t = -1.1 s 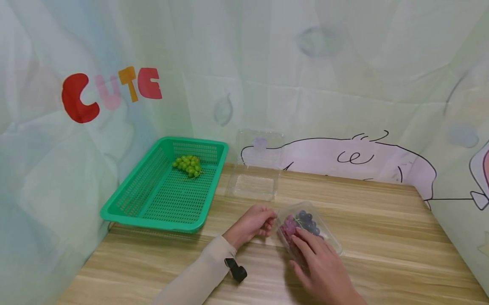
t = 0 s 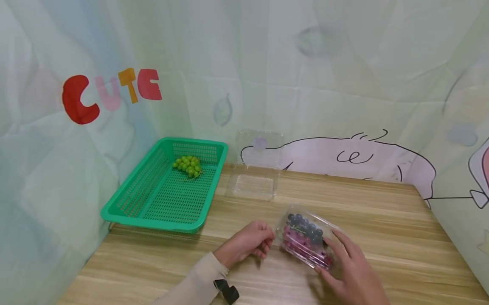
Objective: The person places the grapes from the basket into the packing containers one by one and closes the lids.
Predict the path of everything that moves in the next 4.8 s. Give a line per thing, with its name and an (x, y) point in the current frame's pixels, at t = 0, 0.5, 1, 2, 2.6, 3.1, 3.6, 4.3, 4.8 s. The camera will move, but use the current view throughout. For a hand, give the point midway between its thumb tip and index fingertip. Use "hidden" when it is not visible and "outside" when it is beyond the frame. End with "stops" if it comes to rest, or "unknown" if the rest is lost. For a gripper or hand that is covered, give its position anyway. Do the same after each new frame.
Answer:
clear plastic box of red and black grapes: (309, 239) (309, 241) (310, 240) (312, 237) (315, 230) (315, 223) (315, 215) (315, 208) (315, 205)
left hand: (264, 237) (266, 243) (267, 245) (270, 244) (274, 238) (277, 232) (279, 225) (281, 216) (281, 212)
right hand: (310, 252) (324, 251) (327, 267) (329, 266) (331, 258) (331, 247) (331, 237) (331, 227) (330, 224)

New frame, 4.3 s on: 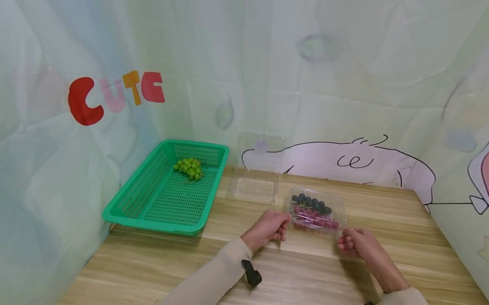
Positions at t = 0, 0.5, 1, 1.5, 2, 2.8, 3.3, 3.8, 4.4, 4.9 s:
clear plastic box of red and black grapes: (315, 211) (315, 208) (315, 205) (314, 202) (313, 200) (312, 196) stops
left hand: (282, 219) (281, 215) (282, 212) (282, 210) (283, 208) (283, 204) (283, 203) (283, 203) (278, 205) (275, 200)
right hand: (331, 230) (330, 227) (329, 223) (329, 219) (328, 216) (327, 211) (326, 210) (329, 208) (321, 207) (319, 201)

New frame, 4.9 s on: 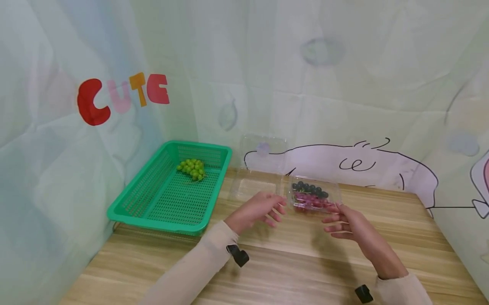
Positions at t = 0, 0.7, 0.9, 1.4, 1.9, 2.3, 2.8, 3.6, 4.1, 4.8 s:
left hand: (276, 201) (266, 188) (262, 187) (250, 186) (241, 181) (234, 173) (222, 167) (208, 163) (203, 161) (195, 162)
right hand: (321, 203) (315, 196) (312, 195) (307, 195) (300, 193) (294, 191) (284, 190) (279, 189) (277, 188) (271, 188)

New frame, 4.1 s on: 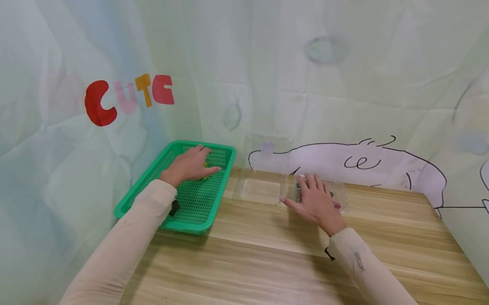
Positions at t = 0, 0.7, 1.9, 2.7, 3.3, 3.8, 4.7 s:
left hand: (207, 161) (199, 162) (192, 166) stops
right hand: (280, 187) (275, 187) (269, 184) stops

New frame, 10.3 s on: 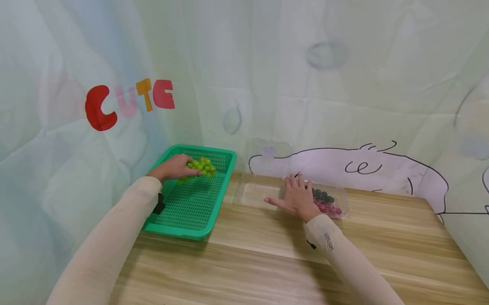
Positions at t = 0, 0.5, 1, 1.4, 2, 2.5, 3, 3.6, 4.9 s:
bunch of green grapes: (199, 168) (202, 164) (207, 161) (210, 157) (216, 154) (223, 154) (229, 154) (235, 157) (250, 164)
left hand: (189, 174) (192, 171) (195, 167) (197, 164) (204, 161) (212, 160) (218, 161) (223, 162) (238, 168)

